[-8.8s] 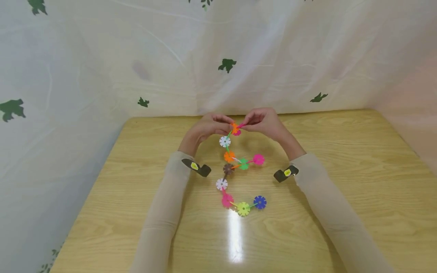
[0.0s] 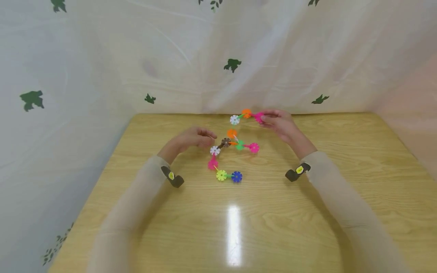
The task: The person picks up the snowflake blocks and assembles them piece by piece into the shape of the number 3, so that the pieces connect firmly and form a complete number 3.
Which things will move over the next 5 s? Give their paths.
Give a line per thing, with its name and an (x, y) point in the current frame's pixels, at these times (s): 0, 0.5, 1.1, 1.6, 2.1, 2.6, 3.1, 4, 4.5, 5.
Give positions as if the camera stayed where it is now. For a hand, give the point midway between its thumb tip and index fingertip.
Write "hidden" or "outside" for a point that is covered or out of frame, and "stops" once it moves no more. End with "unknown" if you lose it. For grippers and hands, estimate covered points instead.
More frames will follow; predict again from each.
multicolored snowflake block assembly: (231, 143) (233, 142) (234, 143) (238, 147) (238, 149) (238, 149) (238, 149) (238, 149) (239, 146) (242, 143)
pink snowflake block: (254, 115) (257, 115) (266, 128) (273, 142) (273, 153) (273, 156) (273, 155) (273, 156) (273, 157) (270, 164)
pink snowflake block: (260, 118) (263, 119) (272, 132) (277, 147) (276, 159) (275, 161) (275, 161) (275, 162) (274, 163) (268, 169)
left hand: (215, 140) (214, 149) (215, 140) (220, 139) (223, 139) (223, 136) (206, 138) (203, 155) (206, 150) (213, 137)
right hand: (262, 115) (265, 116) (272, 131) (279, 148) (277, 160) (278, 161) (276, 146) (272, 148) (273, 151) (275, 158)

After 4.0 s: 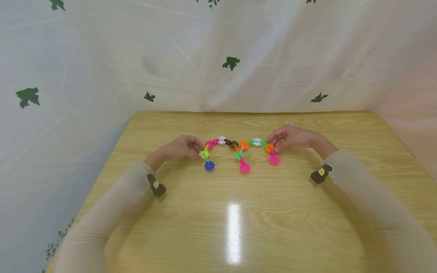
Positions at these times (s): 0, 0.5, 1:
pink snowflake block: (272, 154) (272, 156) (269, 162)
pink snowflake block: (274, 160) (273, 162) (267, 168)
left hand: (202, 154) (205, 148) (212, 136)
right hand: (271, 147) (272, 150) (274, 157)

